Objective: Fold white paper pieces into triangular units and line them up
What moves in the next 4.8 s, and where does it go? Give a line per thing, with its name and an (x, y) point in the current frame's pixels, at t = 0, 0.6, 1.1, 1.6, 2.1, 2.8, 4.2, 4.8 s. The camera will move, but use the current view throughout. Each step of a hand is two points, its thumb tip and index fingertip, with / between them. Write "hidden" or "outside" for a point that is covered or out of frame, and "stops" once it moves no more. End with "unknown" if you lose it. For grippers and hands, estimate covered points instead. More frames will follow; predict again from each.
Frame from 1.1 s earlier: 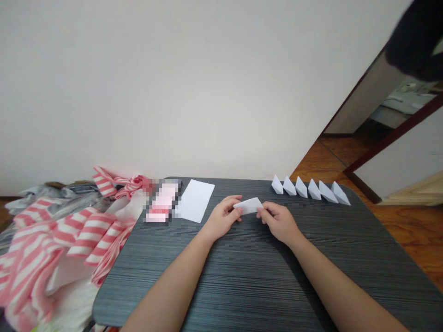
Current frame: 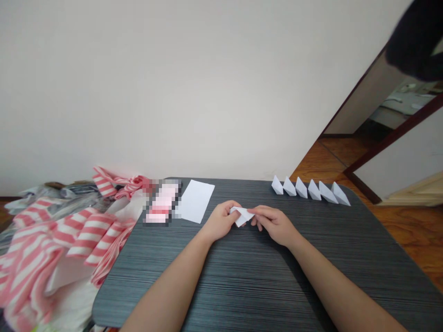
right hand: (258, 216)/(247, 211) (261, 208)/(252, 211) (256, 212)/(254, 222) (257, 211)/(255, 221) (254, 213)/(254, 223) (252, 215)/(252, 224) (254, 214)/(253, 224) (255, 212)/(253, 222)

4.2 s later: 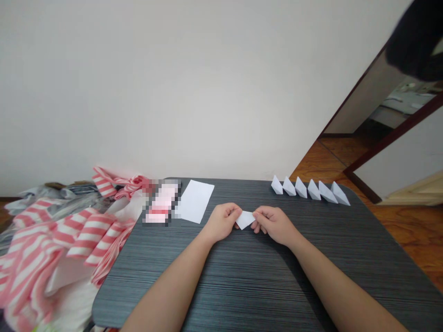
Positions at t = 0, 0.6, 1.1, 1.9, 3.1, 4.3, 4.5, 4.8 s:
left hand: (242, 210)/(242, 220) (242, 210)/(244, 219) (242, 211)/(244, 218) (243, 211)/(244, 219) (245, 213)/(247, 216) (249, 222)/(247, 223) (246, 218)/(245, 219) (247, 219)/(246, 223)
right hand: (254, 214)/(253, 224) (254, 212)/(253, 222) (255, 212)/(253, 221) (254, 213)/(255, 225) (257, 214)/(251, 210) (252, 215)/(256, 219) (252, 217)/(252, 221) (252, 217)/(252, 223)

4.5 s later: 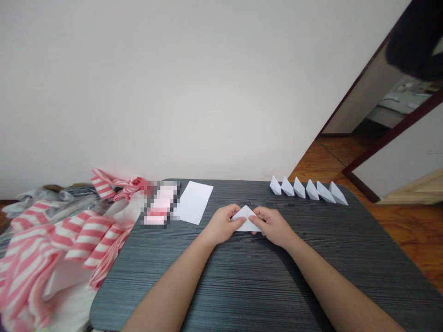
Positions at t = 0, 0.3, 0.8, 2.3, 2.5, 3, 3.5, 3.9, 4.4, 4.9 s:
left hand: (245, 219)/(244, 220) (246, 219)/(245, 224) (244, 215)/(246, 217) (245, 215)/(248, 218) (250, 227)/(249, 207) (242, 212)/(247, 212) (246, 218)/(247, 214) (246, 219)/(247, 216) (245, 220)/(247, 215) (244, 218)/(244, 211)
right hand: (251, 218)/(251, 221) (251, 217)/(251, 224) (253, 214)/(253, 223) (255, 216)/(254, 220) (256, 215)/(255, 218) (255, 214)/(254, 217) (253, 217)/(253, 209) (249, 222)/(249, 219) (250, 222)/(253, 225) (253, 220)/(257, 228)

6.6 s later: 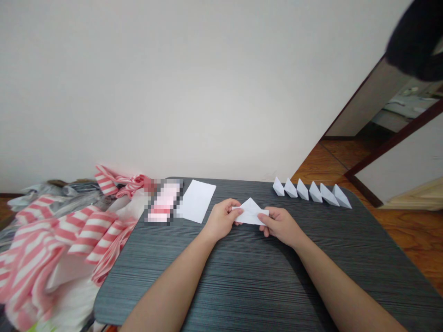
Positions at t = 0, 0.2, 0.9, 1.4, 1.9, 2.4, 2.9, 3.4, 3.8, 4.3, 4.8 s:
folded white paper: (250, 213) (250, 213) (249, 210) (248, 209) (254, 223) (251, 221) (250, 218) (248, 220) (245, 215) stops
left hand: (242, 210)/(243, 209) (242, 210)/(243, 206) (238, 205)/(241, 205) (236, 204)/(237, 200) (242, 211)/(246, 205) (245, 212)/(249, 217) (243, 209)/(243, 213) (246, 215)/(247, 216) (242, 210)/(242, 212) (245, 214)/(245, 212) (246, 214)/(248, 210)
right hand: (259, 216)/(263, 226) (259, 215)/(263, 226) (261, 213)/(262, 225) (262, 212)/(261, 225) (261, 218)/(254, 213) (259, 217)/(253, 212) (257, 217)/(253, 203) (256, 218)/(253, 214) (264, 221)/(250, 218) (257, 226)/(249, 220) (259, 218)/(252, 219)

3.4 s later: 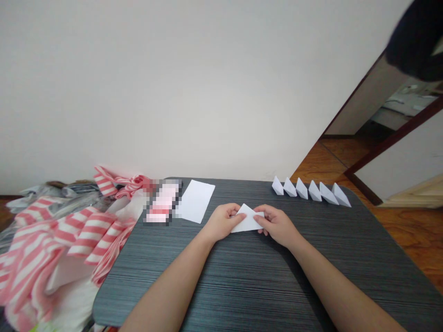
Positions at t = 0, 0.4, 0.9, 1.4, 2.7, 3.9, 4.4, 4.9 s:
folded white paper: (247, 219) (245, 214) (245, 215) (245, 213) stops
right hand: (256, 217)/(252, 213) (263, 220)/(249, 218) (256, 226)/(248, 220) (258, 218)/(251, 219) (259, 212)/(259, 213) (256, 216)/(254, 222) stops

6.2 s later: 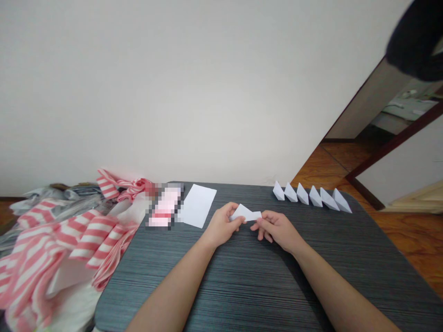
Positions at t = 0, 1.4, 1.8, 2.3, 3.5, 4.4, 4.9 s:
left hand: (245, 218)/(244, 213) (247, 220)/(245, 215) (244, 217)/(244, 215) (242, 215)/(244, 216) (236, 208)/(237, 209) (239, 211)/(240, 213) (243, 215)/(243, 215)

